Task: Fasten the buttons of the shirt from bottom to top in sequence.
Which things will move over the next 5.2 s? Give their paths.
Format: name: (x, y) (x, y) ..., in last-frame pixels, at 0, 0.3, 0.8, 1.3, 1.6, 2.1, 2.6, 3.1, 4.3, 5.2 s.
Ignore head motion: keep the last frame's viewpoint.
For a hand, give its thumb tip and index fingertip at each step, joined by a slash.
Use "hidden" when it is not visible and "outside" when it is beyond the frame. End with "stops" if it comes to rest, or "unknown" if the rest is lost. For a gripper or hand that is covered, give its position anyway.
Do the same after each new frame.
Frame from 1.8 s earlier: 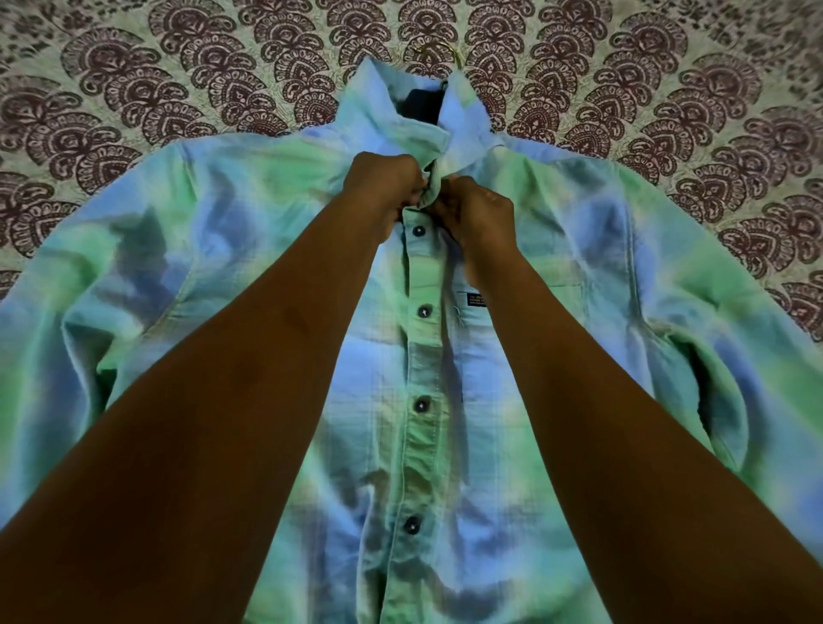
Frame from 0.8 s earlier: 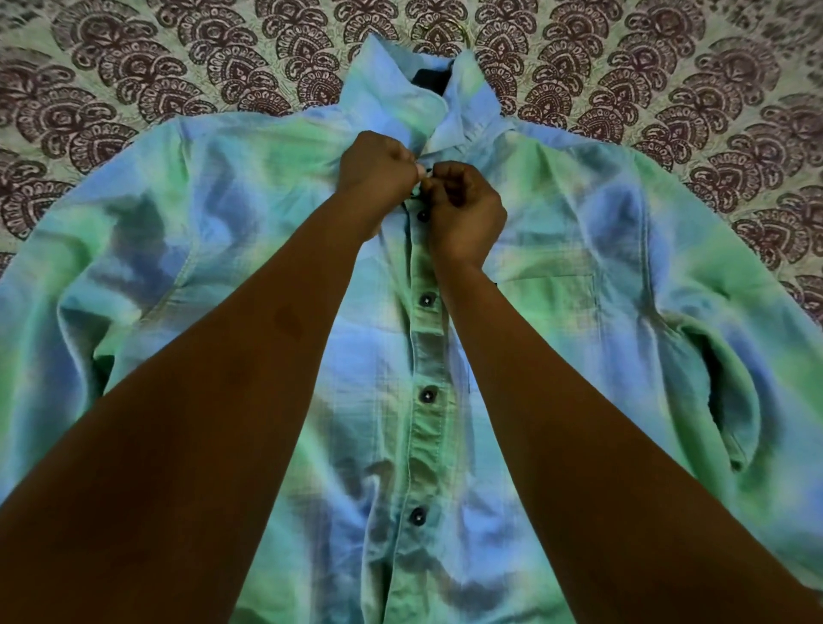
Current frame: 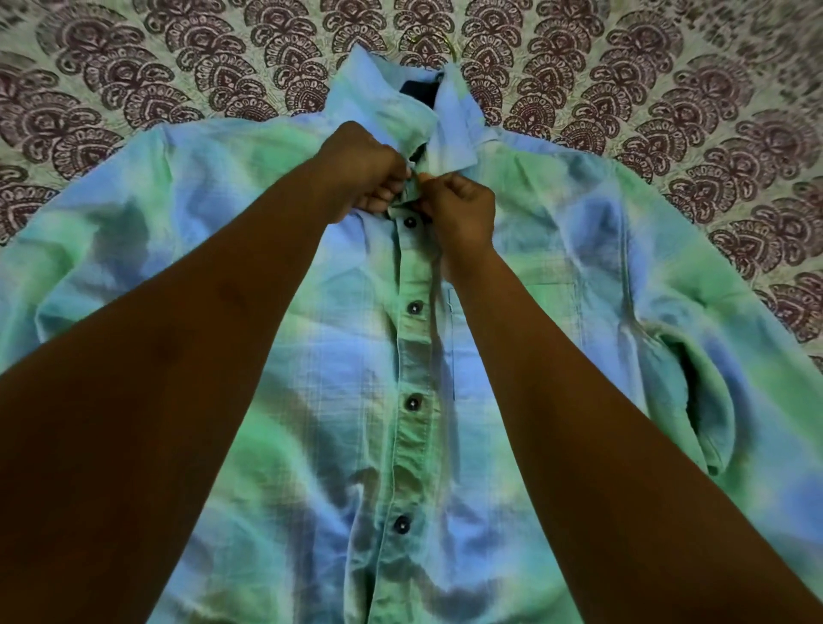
left hand: (411, 171)/(405, 180) (413, 174)/(410, 176) (412, 177)/(416, 187) (410, 169)/(408, 176) (412, 170)/(409, 177) (415, 168)/(403, 167) (405, 156)/(400, 160) (411, 170)/(405, 174) (406, 191)/(412, 176) (401, 170)/(407, 176)
right hand: (419, 184)/(420, 198) (420, 189)/(423, 197) (424, 198)/(420, 195) (412, 192)/(414, 182) (421, 182)/(415, 182) (422, 189)/(418, 182) (424, 180)/(435, 193) (419, 189)/(428, 197) (415, 191)/(418, 186) (414, 195)/(415, 188)

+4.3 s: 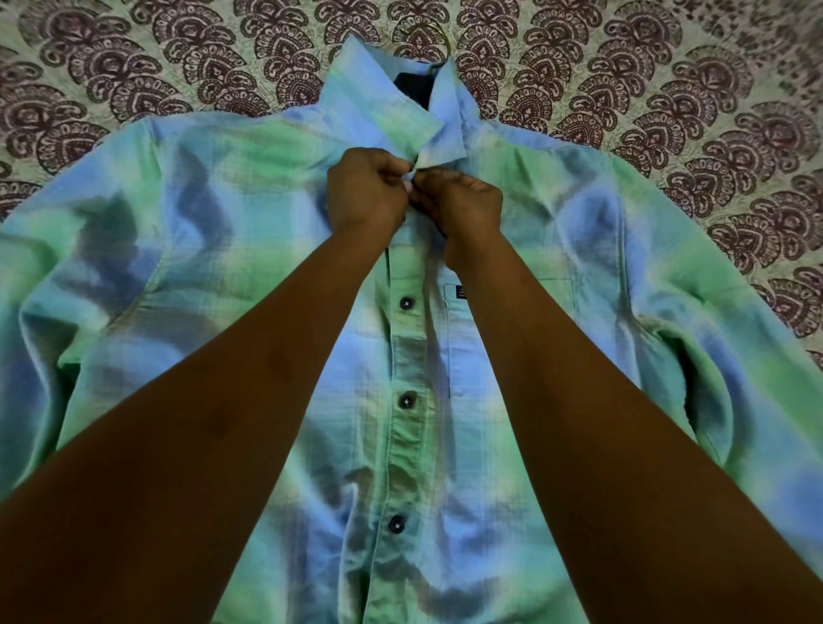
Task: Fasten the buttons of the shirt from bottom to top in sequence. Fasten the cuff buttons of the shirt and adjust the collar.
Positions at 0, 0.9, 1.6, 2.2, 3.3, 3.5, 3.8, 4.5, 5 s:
green and blue plaid shirt: (406, 389) (407, 389) (408, 390) (411, 390) (392, 458) (392, 458) (392, 458) (392, 458) (422, 467)
left hand: (400, 185)/(406, 171) (395, 164)/(401, 170) (389, 158)/(392, 168) (400, 144)/(383, 163) (337, 358)/(332, 313) (343, 566)/(340, 487) outside outside outside
right hand: (409, 185)/(412, 181) (408, 190)/(409, 182) (408, 174)/(407, 173) (403, 168)/(398, 178) (426, 393)/(446, 340) (458, 607)/(476, 512) outside outside outside

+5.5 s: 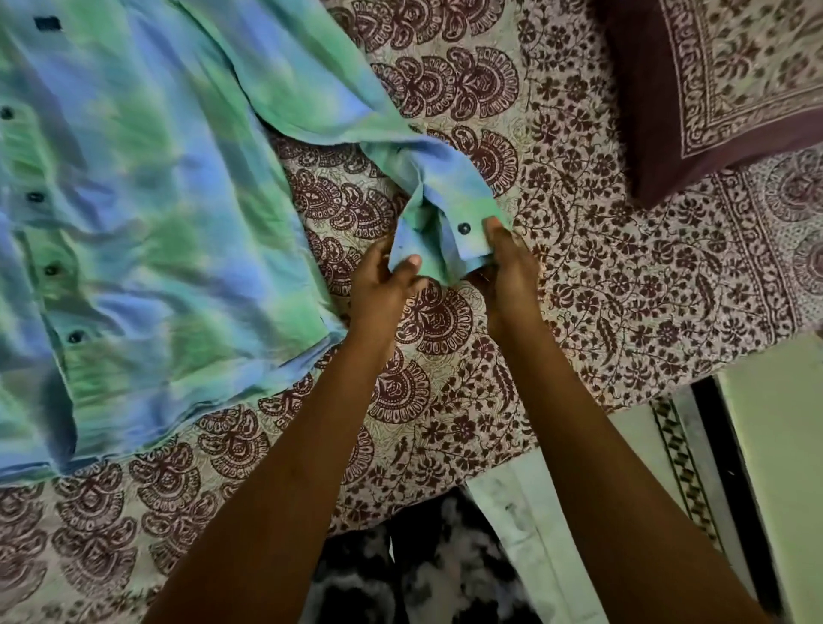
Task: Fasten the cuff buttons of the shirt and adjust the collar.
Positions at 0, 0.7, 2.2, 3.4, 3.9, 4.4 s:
green and blue plaid shirt: (103, 154) (118, 153) (111, 170) (34, 182) (4, 213) (4, 213)
left hand: (413, 259)/(405, 244) (421, 240)/(426, 228) (409, 277)/(411, 284) (380, 349)/(374, 314) (163, 604)/outside outside
right hand: (483, 226)/(475, 228) (442, 252)/(443, 246) (419, 279)/(430, 266) (460, 349)/(478, 314) outside/(328, 435) outside

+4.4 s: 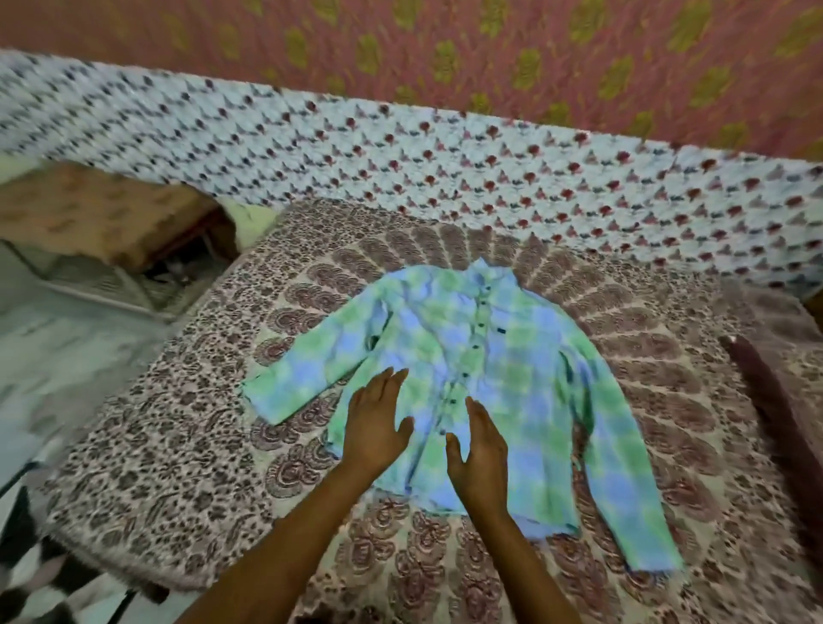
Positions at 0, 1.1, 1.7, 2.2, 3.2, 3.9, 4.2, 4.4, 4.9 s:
green and blue plaid shirt: (471, 371) (463, 366) (451, 363) (449, 361) (448, 368) (435, 363) stops
left hand: (413, 412)/(402, 369) (268, 397)/(271, 382) (261, 386)/(269, 391) (278, 380)/(281, 385) (283, 407)/(284, 409) (291, 403)/(290, 401) (294, 402)/(295, 403) (291, 402)/(297, 402) (300, 406)/(301, 402)
right hand: (447, 430)/(464, 406) (301, 432)/(314, 419) (289, 420)/(304, 408) (292, 418)/(309, 408) (299, 410)/(298, 407) (304, 408)/(298, 406) (302, 404)/(296, 401) (306, 407)/(296, 404) (300, 407)/(300, 413)

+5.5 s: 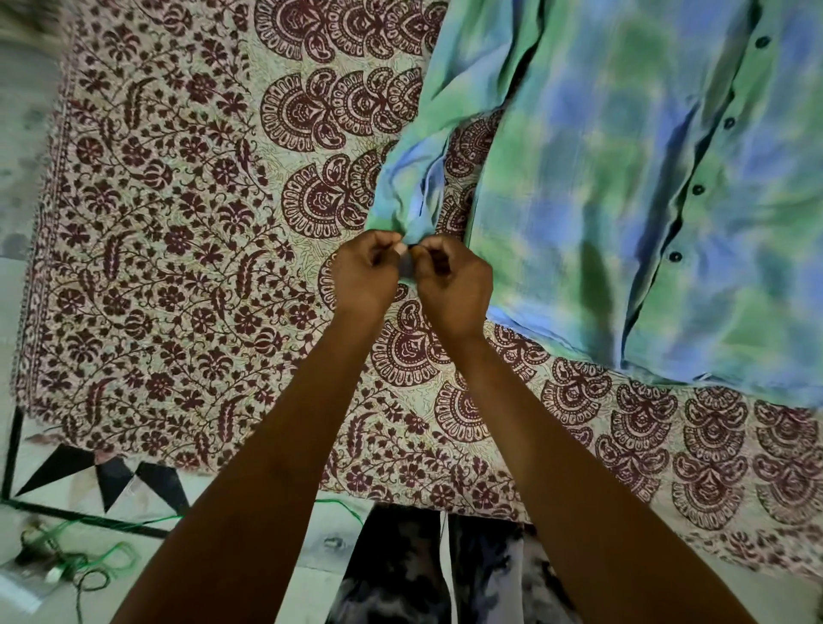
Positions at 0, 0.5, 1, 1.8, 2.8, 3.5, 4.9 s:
green and blue plaid shirt: (697, 122) (701, 115) (706, 97) (727, 96) (796, 91) (747, 36) (776, 42)
left hand: (401, 248)/(403, 241) (383, 220)/(348, 196) (372, 235)/(380, 221) (350, 257)/(338, 232) (783, 50)/(762, 17) outside outside
right hand: (420, 249)/(416, 249) (434, 245)/(430, 245) (418, 234)/(410, 238) (475, 264)/(472, 244) outside outside outside

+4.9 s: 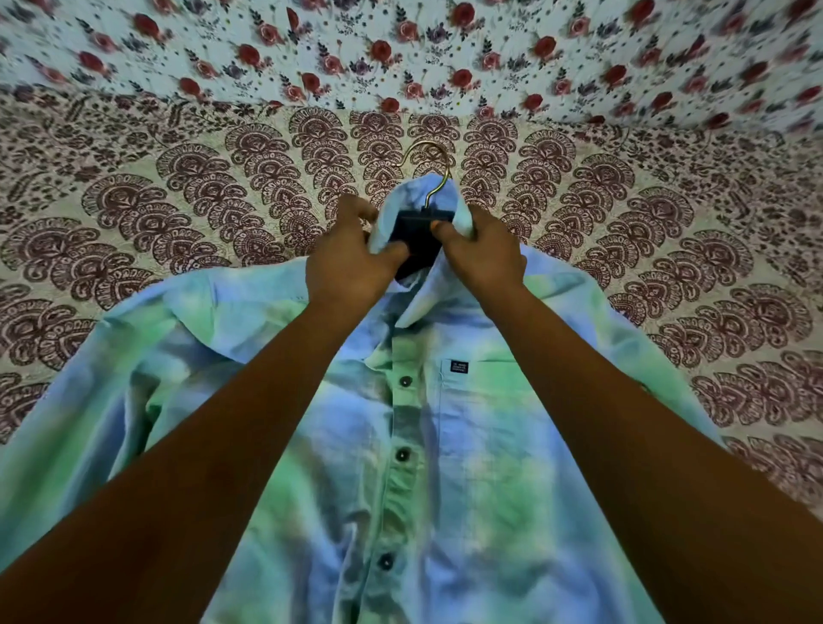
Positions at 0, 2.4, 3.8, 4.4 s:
black hanger with metal hook: (420, 232) (420, 236) (419, 251) (419, 246)
left hand: (404, 237)/(376, 217) (360, 241)/(373, 239) (391, 212)/(380, 213) (380, 234)/(385, 220)
right hand: (437, 216)/(446, 224) (492, 270)/(477, 257) (444, 214)/(457, 219) (460, 234)/(452, 220)

